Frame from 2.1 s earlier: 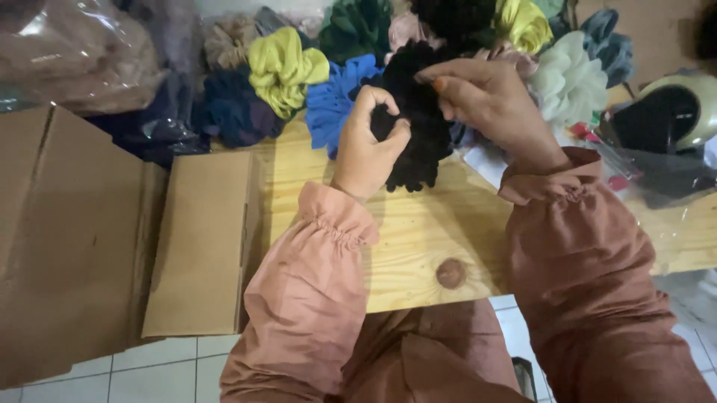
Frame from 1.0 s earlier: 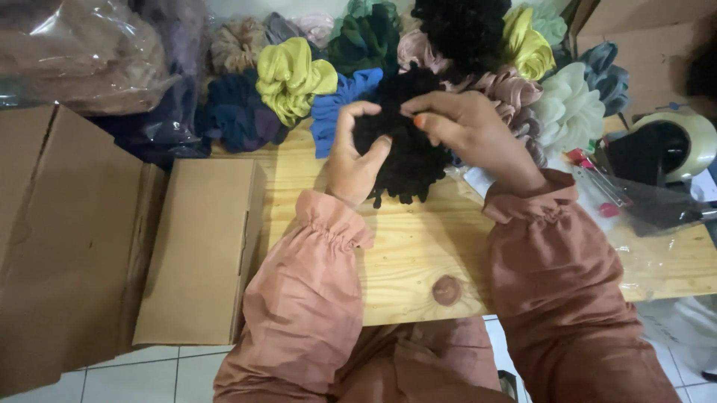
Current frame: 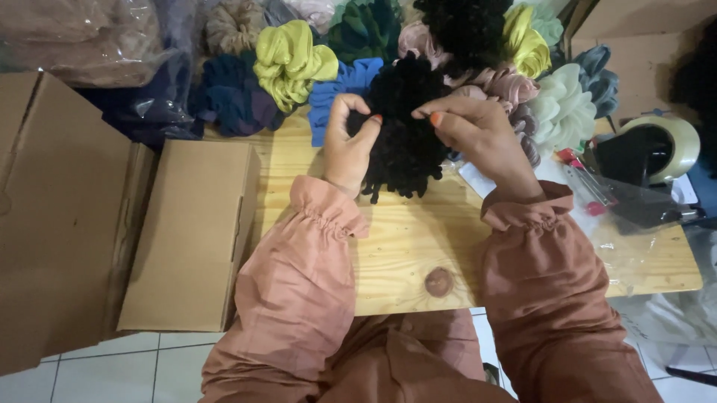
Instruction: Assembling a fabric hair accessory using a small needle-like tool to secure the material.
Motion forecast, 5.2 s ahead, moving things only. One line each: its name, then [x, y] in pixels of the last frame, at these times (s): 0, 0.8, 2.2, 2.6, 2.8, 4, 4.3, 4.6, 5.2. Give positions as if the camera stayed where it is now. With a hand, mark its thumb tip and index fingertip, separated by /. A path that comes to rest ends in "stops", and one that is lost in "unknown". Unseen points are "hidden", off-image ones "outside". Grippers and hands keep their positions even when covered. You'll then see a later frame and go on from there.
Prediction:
left hand: [376, 116]/[363, 110] [391, 123]/[378, 109] [395, 126]/[381, 122] [381, 122]/[371, 110] [377, 132]/[379, 99] [394, 124]/[381, 114] [391, 114]/[372, 115] [381, 122]/[373, 85] [377, 123]/[380, 108]

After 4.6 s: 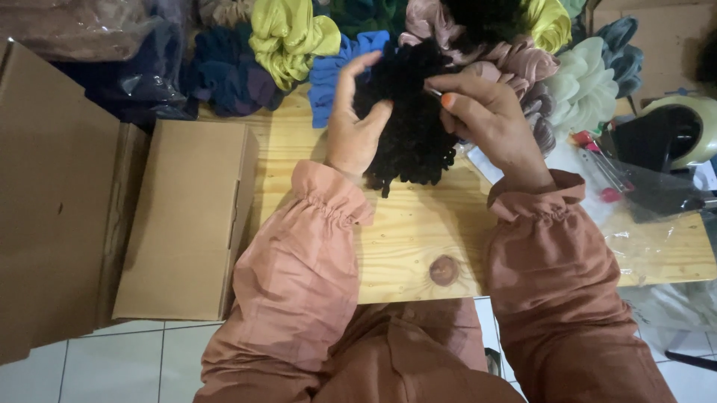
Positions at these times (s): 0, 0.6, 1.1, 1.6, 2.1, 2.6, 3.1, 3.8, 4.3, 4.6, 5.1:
black ruffled scrunchie: [409, 114] [413, 118] [413, 121] [414, 124] [414, 123] [412, 123] [417, 125] [418, 125] [420, 126] [427, 127] [425, 120]
small metal needle-like tool: [437, 93] [437, 97] [430, 102] [430, 103] [426, 108] [432, 101] [452, 95] [438, 103] [444, 102] [443, 96] [453, 118]
left hand: [385, 101]/[378, 59] [381, 101]/[384, 84] [384, 87]/[385, 61] [391, 104]/[393, 73] [382, 93]/[381, 69] [382, 92]/[385, 76] [384, 117]/[395, 96] [390, 119]/[401, 93] [389, 93]/[384, 79] [418, 122]/[397, 120] [410, 117]/[396, 115]
right hand: [445, 94]/[429, 83] [446, 95]/[427, 91] [439, 102]/[418, 95] [439, 103]/[424, 102] [435, 109]/[414, 105] [439, 101]/[424, 99] [462, 93]/[439, 79] [447, 103]/[429, 99] [452, 102]/[435, 93] [452, 96]/[435, 89] [464, 119]/[432, 114]

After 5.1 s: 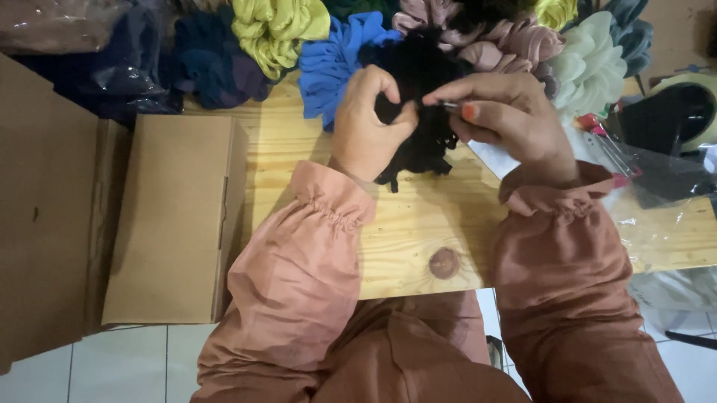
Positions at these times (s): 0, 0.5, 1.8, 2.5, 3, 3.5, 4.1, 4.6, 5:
small metal needle-like tool: [450, 105] [433, 100] [463, 76] [440, 81] [441, 78] [441, 75] [433, 98] [435, 93] [454, 80]
left hand: [405, 105]/[390, 103] [406, 106]/[397, 105] [407, 105]/[392, 104] [403, 101]/[382, 68] [395, 101]/[397, 47] [407, 82]/[384, 102] [390, 86]/[372, 71] [390, 82]/[374, 64] [395, 85]/[381, 71]
right hand: [463, 106]/[428, 102] [446, 99]/[421, 98] [469, 70]/[445, 75] [452, 81]/[423, 77] [452, 82]/[432, 76] [454, 76]/[431, 70] [440, 100]/[425, 93] [446, 97]/[431, 81] [464, 84]/[448, 73]

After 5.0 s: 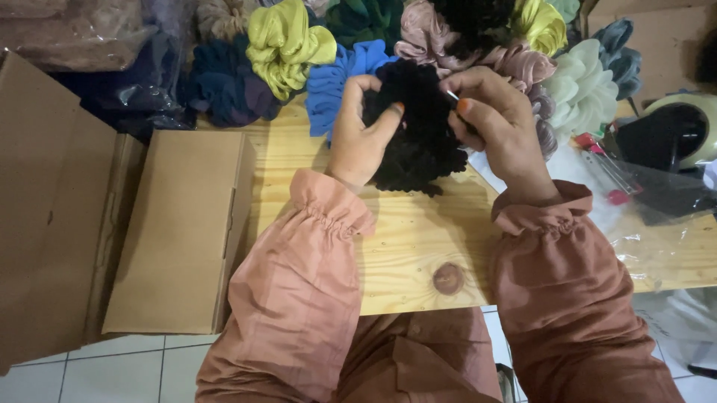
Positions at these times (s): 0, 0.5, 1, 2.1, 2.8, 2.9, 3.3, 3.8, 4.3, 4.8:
small metal needle-like tool: [453, 98] [450, 102] [422, 132] [443, 102] [445, 102] [442, 103] [437, 111] [456, 100] [443, 106] [435, 113]
left hand: [397, 104]/[384, 92] [382, 104]/[377, 89] [411, 103]/[383, 100] [399, 112]/[402, 104] [395, 107]/[390, 116] [396, 108]/[389, 117] [400, 113]/[390, 97] [402, 126]/[386, 96] [391, 113]/[404, 89] [413, 125]/[384, 107]
right hand: [462, 101]/[447, 93] [459, 104]/[438, 103] [433, 133]/[419, 113] [452, 102]/[432, 98] [453, 100]/[431, 103] [453, 103]/[431, 106] [449, 111]/[428, 107] [465, 98]/[437, 98] [451, 104]/[428, 109] [448, 114]/[426, 113]

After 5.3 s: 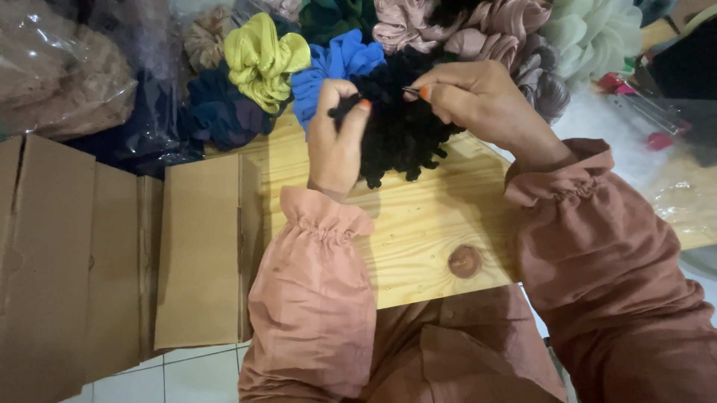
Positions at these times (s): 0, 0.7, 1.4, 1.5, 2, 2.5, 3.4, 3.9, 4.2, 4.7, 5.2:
black ruffled scrunchie: [400, 119] [404, 126] [413, 126] [413, 122] [411, 117] [407, 118] [397, 124] [399, 118] [396, 122] [399, 126] [403, 122]
small metal needle-like tool: [413, 91] [413, 81] [411, 87] [414, 83] [415, 82] [409, 100] [416, 80] [422, 78] [412, 100] stops
left hand: [363, 104]/[357, 103] [360, 110]/[370, 104] [411, 133]/[383, 97] [396, 131]/[383, 93] [395, 105]/[377, 124] [391, 115]/[377, 119] [377, 120]/[386, 91] [382, 118]/[370, 100] [377, 116]/[376, 69] [397, 106]/[380, 118] [396, 118]/[379, 123]
right hand: [431, 90]/[411, 100] [423, 80]/[407, 86] [417, 84]/[400, 94] [422, 81]/[402, 92] [422, 82]/[416, 99] [422, 104]/[404, 102] [424, 81]/[404, 63] [433, 80]/[410, 68] [420, 104]/[399, 91] [421, 97]/[398, 94] [425, 97]/[409, 95]

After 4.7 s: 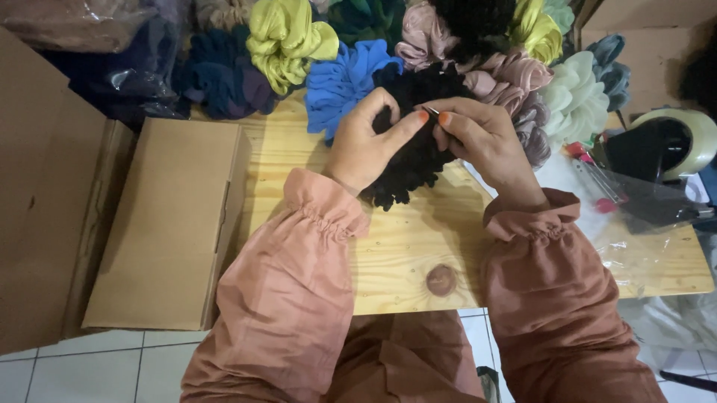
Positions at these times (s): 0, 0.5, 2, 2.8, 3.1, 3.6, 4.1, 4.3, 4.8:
small metal needle-like tool: [432, 112] [434, 112] [434, 110] [438, 105] [435, 103] [416, 137] [437, 110] [434, 117] [443, 106]
left hand: [418, 117]/[398, 124] [411, 129]/[396, 130] [396, 117]/[381, 117] [396, 119]/[398, 82] [402, 121]/[392, 75] [399, 108]/[384, 77] [388, 122]/[391, 89] [404, 102]/[385, 99] [387, 125]/[395, 106]
right hand: [442, 115]/[419, 107] [445, 116]/[428, 111] [442, 115]/[425, 107] [451, 110]/[437, 78] [444, 108]/[432, 91] [425, 142]/[413, 124] [449, 110]/[430, 112] [445, 119]/[420, 110] [449, 105]/[451, 143]

